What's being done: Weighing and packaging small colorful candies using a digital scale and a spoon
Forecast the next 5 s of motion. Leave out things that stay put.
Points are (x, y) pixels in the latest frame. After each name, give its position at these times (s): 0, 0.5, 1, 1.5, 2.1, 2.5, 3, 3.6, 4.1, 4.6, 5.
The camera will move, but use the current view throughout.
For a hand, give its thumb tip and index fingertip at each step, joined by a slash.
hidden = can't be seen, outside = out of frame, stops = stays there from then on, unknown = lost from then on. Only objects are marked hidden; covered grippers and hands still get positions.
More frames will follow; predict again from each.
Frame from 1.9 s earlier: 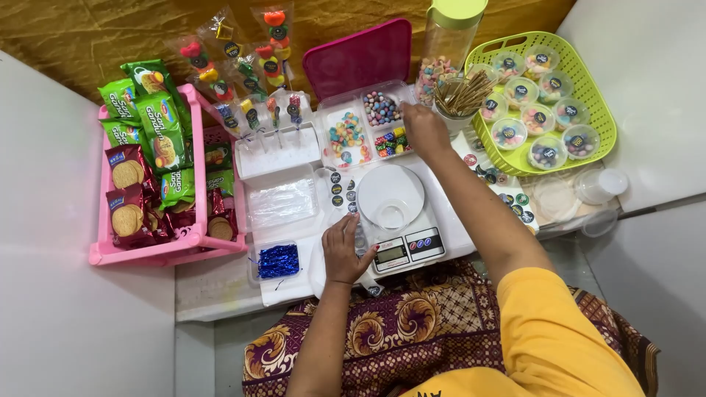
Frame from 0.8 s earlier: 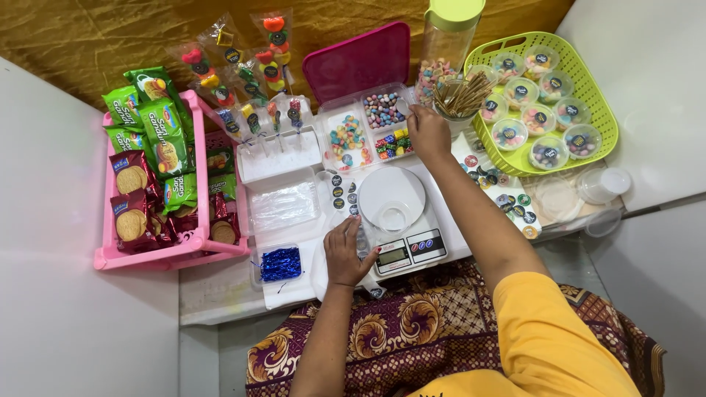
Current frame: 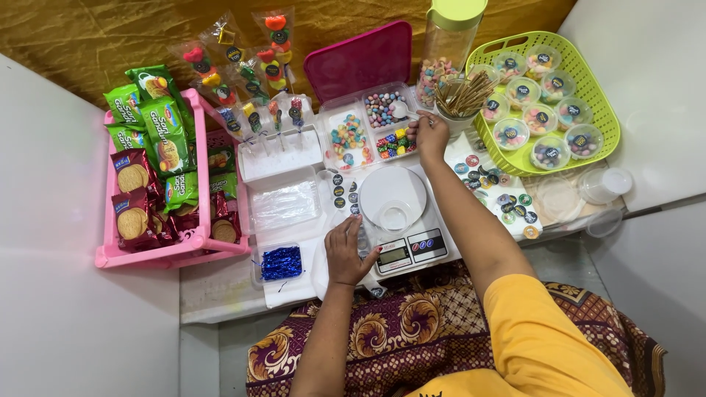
small metal spoon: (410, 114) (411, 116) (412, 117) (423, 168) (416, 205) (408, 214) (420, 166) (405, 116) (409, 118) (414, 133) (420, 200)
right hand: (424, 118)/(418, 112) (426, 119)/(420, 113) (431, 123)/(426, 118) (449, 164)/(440, 160) (433, 203)/(422, 201) (424, 217)/(416, 213) (445, 172)/(432, 166) (413, 120)/(408, 114) (425, 122)/(420, 116) (436, 135)/(429, 128) (442, 191)/(432, 188)

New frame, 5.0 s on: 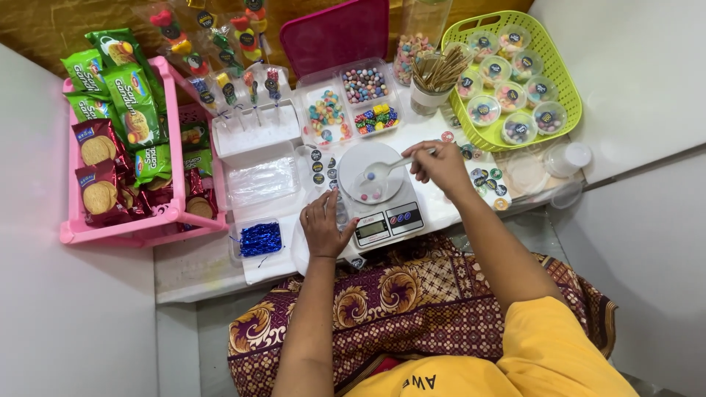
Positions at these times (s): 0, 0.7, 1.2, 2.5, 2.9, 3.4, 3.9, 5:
small metal spoon: (395, 165) (383, 181) (388, 101) (374, 80) (378, 85) (382, 86) (380, 88) (376, 79)
right hand: (416, 156)/(407, 154) (397, 180)/(390, 177) (395, 103)/(390, 97) (380, 84)/(375, 79) (382, 85)/(380, 83) (387, 89)/(384, 85) (387, 93)/(382, 89) (383, 88)/(375, 83)

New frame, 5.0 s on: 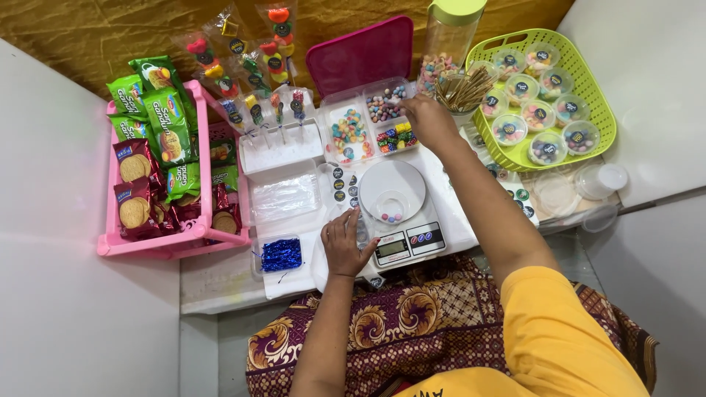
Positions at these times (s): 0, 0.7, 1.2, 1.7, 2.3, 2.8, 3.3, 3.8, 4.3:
small metal spoon: (400, 103) (403, 98) (406, 105) (410, 110) (412, 111) (420, 149) (412, 204) (408, 207) (423, 140)
right hand: (407, 111)/(399, 106) (408, 99)/(406, 98) (413, 106)/(409, 105) (421, 110)/(415, 108) (428, 114)/(423, 109) (441, 146)/(434, 141) (422, 205)/(416, 200) (417, 207)/(411, 203) (430, 143)/(428, 133)

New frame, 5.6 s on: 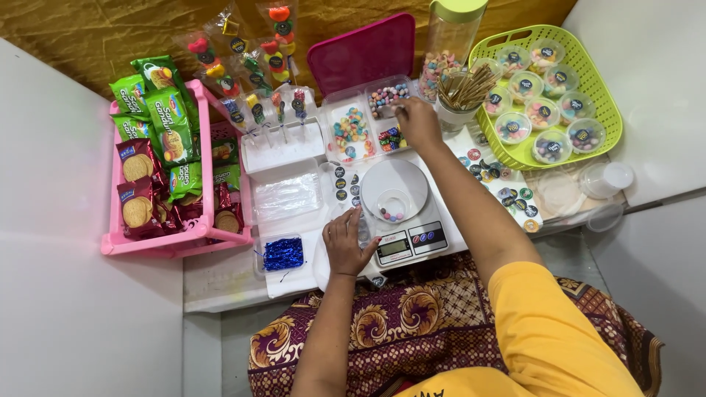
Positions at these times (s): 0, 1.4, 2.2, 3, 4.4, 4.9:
small metal spoon: (393, 108) (384, 97) (398, 109) (404, 91) (409, 102) (408, 110)
right hand: (398, 111)/(392, 105) (387, 97)/(383, 91) (401, 111)/(394, 107) (408, 93)/(402, 88) (413, 101)/(409, 98) (419, 111)/(412, 105)

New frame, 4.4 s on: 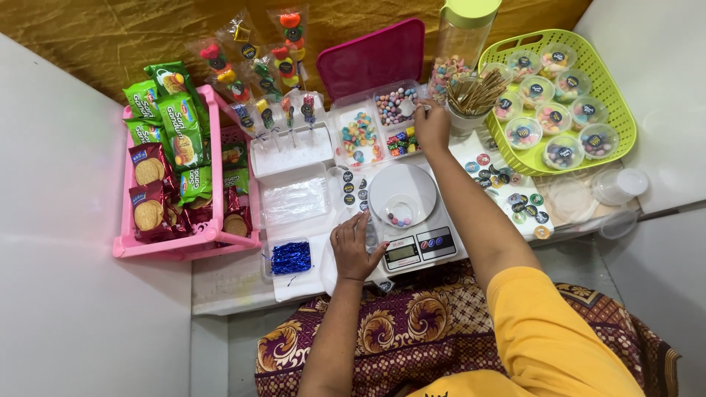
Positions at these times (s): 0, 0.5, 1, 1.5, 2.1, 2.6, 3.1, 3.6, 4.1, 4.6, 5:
small metal spoon: (416, 107) (415, 115) (419, 117) (424, 140) (416, 202) (404, 213) (404, 216) (404, 218) (403, 220) stops
right hand: (420, 107)/(416, 103) (426, 116)/(419, 110) (434, 116)/(429, 112) (440, 135)/(433, 132) (423, 194)/(419, 205) (411, 211)/(404, 208) (414, 221)/(410, 218) (415, 225)/(412, 222) (413, 223)/(409, 222) (412, 232)/(408, 229) (412, 229)/(407, 225)

